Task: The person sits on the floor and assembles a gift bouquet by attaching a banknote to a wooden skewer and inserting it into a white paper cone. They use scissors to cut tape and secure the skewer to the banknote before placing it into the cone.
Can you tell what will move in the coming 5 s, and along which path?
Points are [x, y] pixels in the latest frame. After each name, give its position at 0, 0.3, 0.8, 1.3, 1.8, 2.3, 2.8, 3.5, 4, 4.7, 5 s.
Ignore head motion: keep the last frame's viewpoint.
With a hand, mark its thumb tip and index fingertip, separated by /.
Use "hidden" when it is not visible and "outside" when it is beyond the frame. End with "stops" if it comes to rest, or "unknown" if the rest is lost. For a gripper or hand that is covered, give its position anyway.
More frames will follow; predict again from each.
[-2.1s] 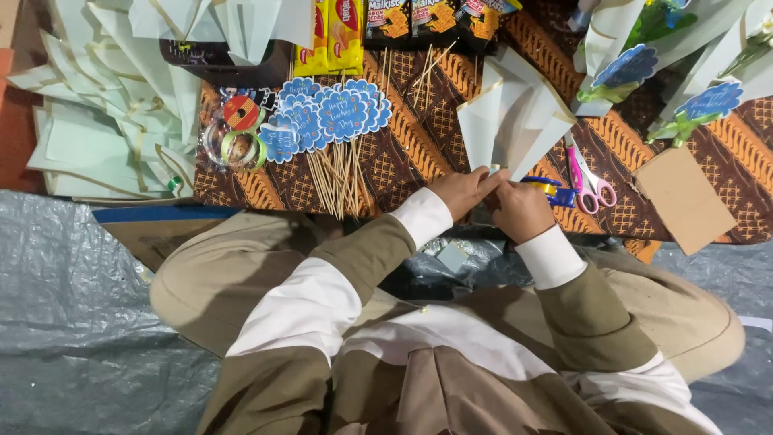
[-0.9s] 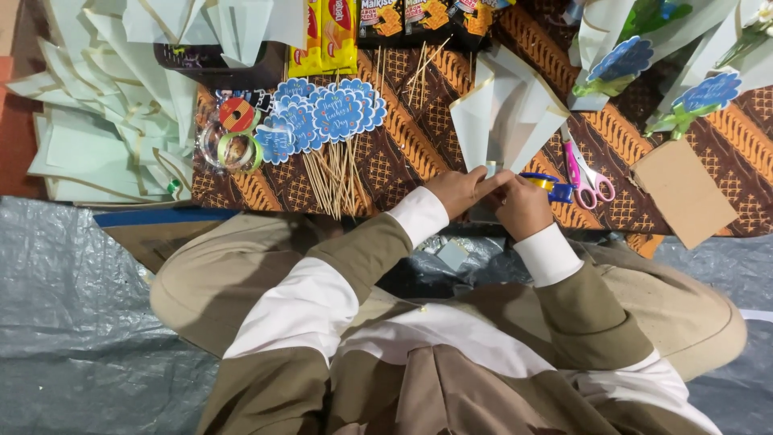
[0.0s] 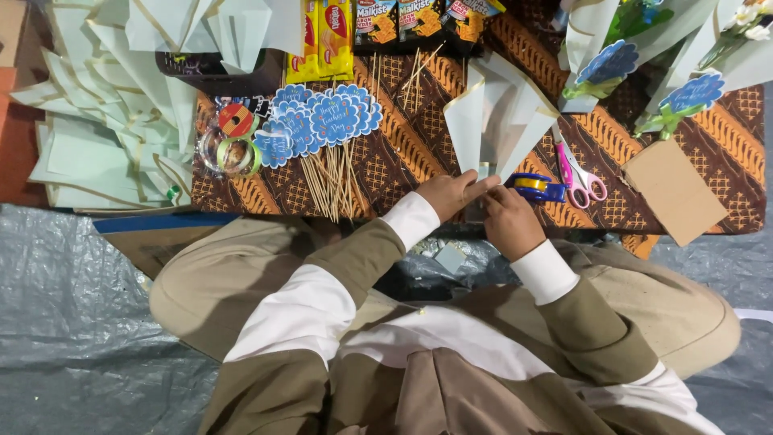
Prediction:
blue tape dispenser: [536, 187] [536, 187] [536, 187] [542, 190] [557, 193] [560, 194] [563, 196] [557, 196] [543, 191] stops
left hand: [459, 184]/[498, 176] [457, 187]/[492, 176] [459, 201]/[471, 190] [473, 206]/[485, 202] [545, 179]/[559, 170] [559, 180]/[551, 186] [560, 181]/[554, 184] [544, 205]/[565, 178] [458, 196]/[448, 183] [468, 193]/[465, 189] [466, 190]/[463, 189]
right hand: [489, 214]/[483, 196] [499, 215]/[496, 207] [515, 205]/[511, 198] [556, 212]/[561, 180] [551, 201]/[551, 189] [557, 201]/[555, 195] [576, 206]/[593, 196] [590, 197]/[607, 190] [518, 193]/[528, 182] [487, 197]/[492, 178] [487, 196]/[494, 177]

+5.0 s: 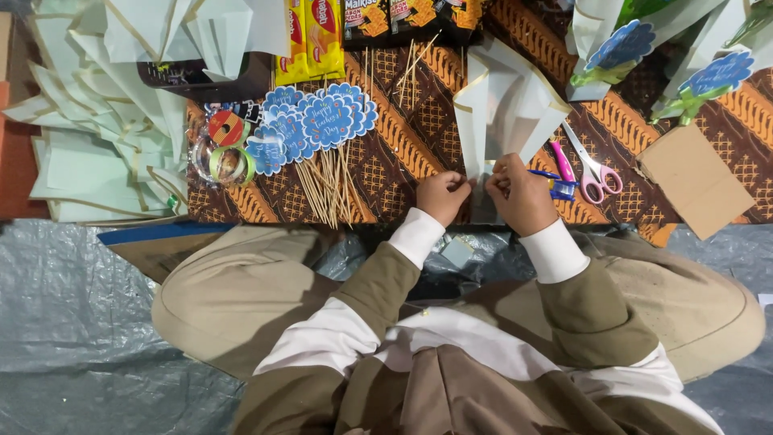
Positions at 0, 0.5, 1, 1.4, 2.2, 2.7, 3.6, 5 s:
left hand: [470, 184]/[467, 183] [472, 186]/[459, 169] [469, 183]/[458, 168] [465, 181]/[469, 170] [473, 180]/[471, 148] [474, 179]/[469, 147] [476, 187]/[468, 146] [456, 176]/[455, 163]
right hand: [491, 191]/[497, 171] [489, 189]/[493, 180] [488, 187]/[492, 180] [487, 187]/[491, 180] [488, 186]/[490, 181] [487, 185]/[490, 180] [490, 179]/[495, 178] [580, 194]/[584, 178]

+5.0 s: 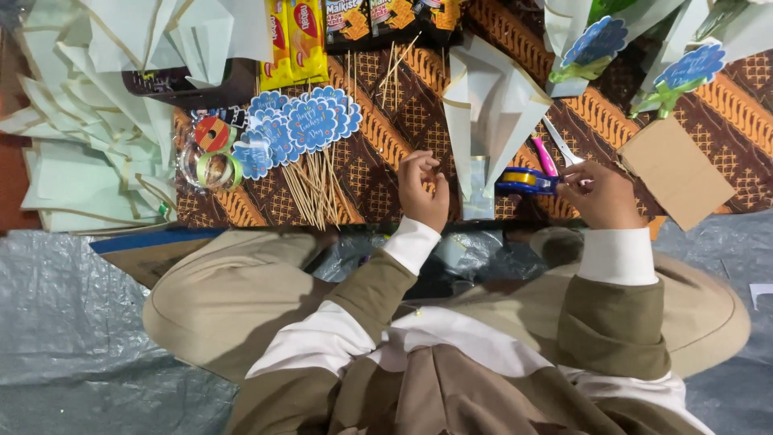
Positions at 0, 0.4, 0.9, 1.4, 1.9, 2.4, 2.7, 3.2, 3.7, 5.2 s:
strip of clear tape: hidden hidden hidden hidden [554, 184] [556, 183] [559, 181] [586, 169] [496, 193] [482, 193]
left hand: [438, 177]/[436, 165] [523, 213]/[540, 192] [543, 185]/[551, 168] [543, 175]/[543, 170] [542, 176]/[544, 169] [536, 179]/[543, 171] [526, 191]/[553, 171] [454, 196]/[438, 173] [453, 198]/[446, 189] [463, 198]/[444, 199]
right hand: [563, 191]/[567, 175] [552, 192]/[542, 178] [553, 192]/[553, 180] [559, 191]/[563, 185] [566, 194]/[568, 189] [560, 191]/[569, 185] [544, 192]/[569, 176] [587, 170]/[603, 158] [507, 186]/[506, 184] [511, 189]/[520, 178]

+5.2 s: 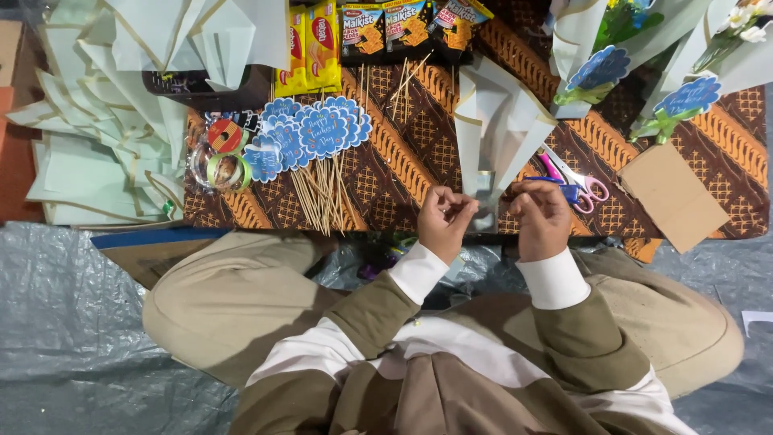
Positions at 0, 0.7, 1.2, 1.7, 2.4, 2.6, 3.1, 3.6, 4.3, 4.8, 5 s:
strip of clear tape: [493, 201] [488, 206] [484, 216] [480, 218] [492, 210] [492, 214] [490, 212] stops
left hand: [474, 204]/[455, 205] [482, 208]/[463, 205] [485, 215]/[465, 186] [484, 220]/[460, 186] [492, 222]/[487, 207] [488, 220]/[485, 216] [486, 217]/[484, 212] [472, 208]/[473, 198] [476, 211]/[478, 190] [480, 210]/[478, 192] [481, 208]/[472, 196]
right hand: [521, 198]/[530, 188] [493, 211]/[495, 205] [490, 220]/[486, 216] [484, 224]/[483, 217] [493, 215]/[495, 213] [492, 220]/[494, 216] [490, 217]/[492, 210] [500, 207]/[500, 207] [485, 214]/[486, 208] [491, 209]/[487, 204] [492, 207]/[491, 194]

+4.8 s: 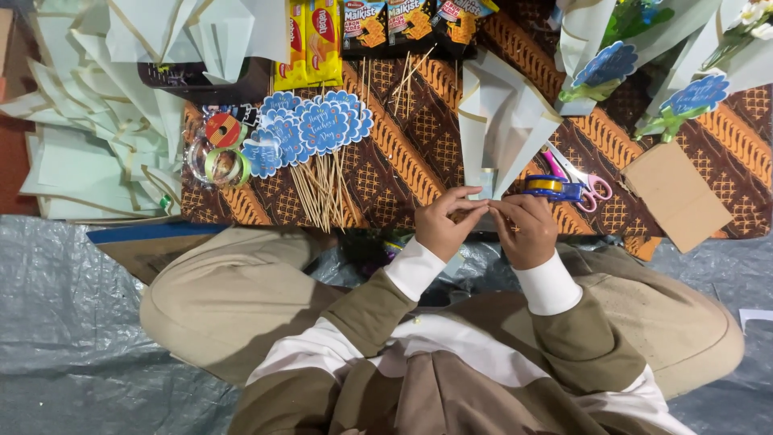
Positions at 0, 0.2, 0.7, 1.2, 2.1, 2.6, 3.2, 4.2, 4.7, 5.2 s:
strip of clear tape: [489, 203] [491, 203] [488, 205] [489, 205] [498, 202] [495, 203] [498, 211] [506, 204] [484, 214] [461, 183]
left hand: [483, 207]/[481, 188] [483, 205]/[474, 193] [480, 207]/[482, 182] [485, 211]/[479, 182] [486, 208]/[477, 168] [488, 207]/[478, 170] [492, 213]/[482, 175] [453, 187]/[455, 166] [478, 220]/[478, 212] [455, 189]/[454, 184]
right hand: [494, 205]/[489, 201] [494, 203]/[494, 190] [492, 210]/[495, 211] [489, 213]/[494, 209] [501, 206]/[500, 210] [493, 209]/[500, 207] [507, 207]/[489, 198] [503, 205]/[502, 209] [484, 215]/[482, 213] [498, 203]/[498, 188]

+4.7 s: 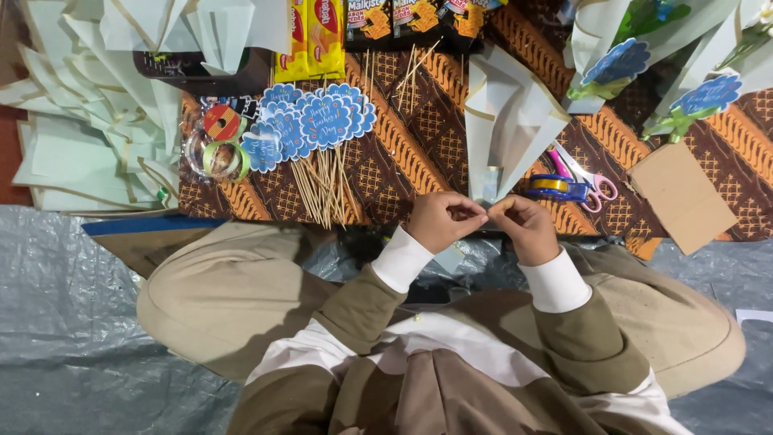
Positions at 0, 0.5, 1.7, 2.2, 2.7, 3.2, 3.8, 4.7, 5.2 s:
white paper cone with gold trim: [507, 129] [507, 129] [502, 134] [497, 129] [496, 129] [489, 134] [485, 132] stops
strip of clear tape: [487, 214] [464, 182] [474, 181] hidden hidden hidden hidden hidden hidden
left hand: [481, 220]/[481, 213] [458, 189]/[456, 183] [460, 184]/[468, 179] [474, 194]/[478, 182] [470, 195]/[471, 177] [468, 200]/[468, 180] [467, 185]/[459, 177] stops
right hand: [487, 216]/[485, 213] [501, 203]/[501, 188] [476, 216]/[516, 193] [470, 220]/[499, 199] [470, 221]/[496, 198] [459, 220]/[489, 202] [454, 222]/[484, 196] stops

